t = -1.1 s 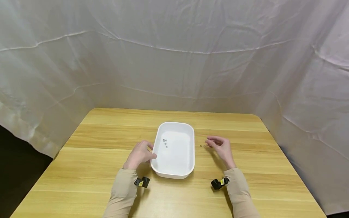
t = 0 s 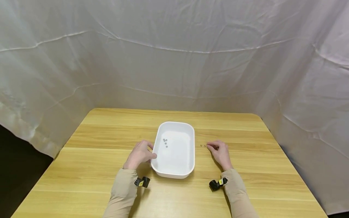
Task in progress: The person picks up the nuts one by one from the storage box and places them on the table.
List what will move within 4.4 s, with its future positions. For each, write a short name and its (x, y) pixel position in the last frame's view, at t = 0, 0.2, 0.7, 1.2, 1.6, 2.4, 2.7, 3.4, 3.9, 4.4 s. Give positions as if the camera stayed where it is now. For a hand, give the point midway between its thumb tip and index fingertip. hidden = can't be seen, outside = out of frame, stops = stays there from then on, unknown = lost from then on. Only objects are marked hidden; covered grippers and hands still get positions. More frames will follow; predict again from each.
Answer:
right hand: (208, 145) (208, 145) (207, 145) (208, 146) (208, 145) (208, 143) (207, 141) (198, 138) (187, 138) unknown

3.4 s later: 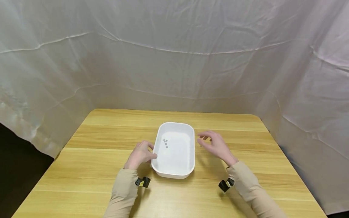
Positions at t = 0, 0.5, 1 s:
right hand: (198, 138) (187, 138) unknown

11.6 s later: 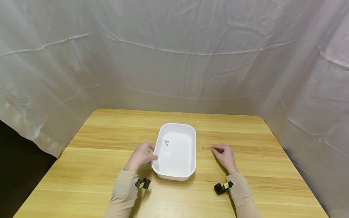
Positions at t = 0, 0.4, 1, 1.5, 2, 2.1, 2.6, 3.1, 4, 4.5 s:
right hand: (212, 148) (212, 148) (212, 148) (213, 147) (214, 145) (213, 145) (213, 144) (210, 141) (196, 137) (185, 137)

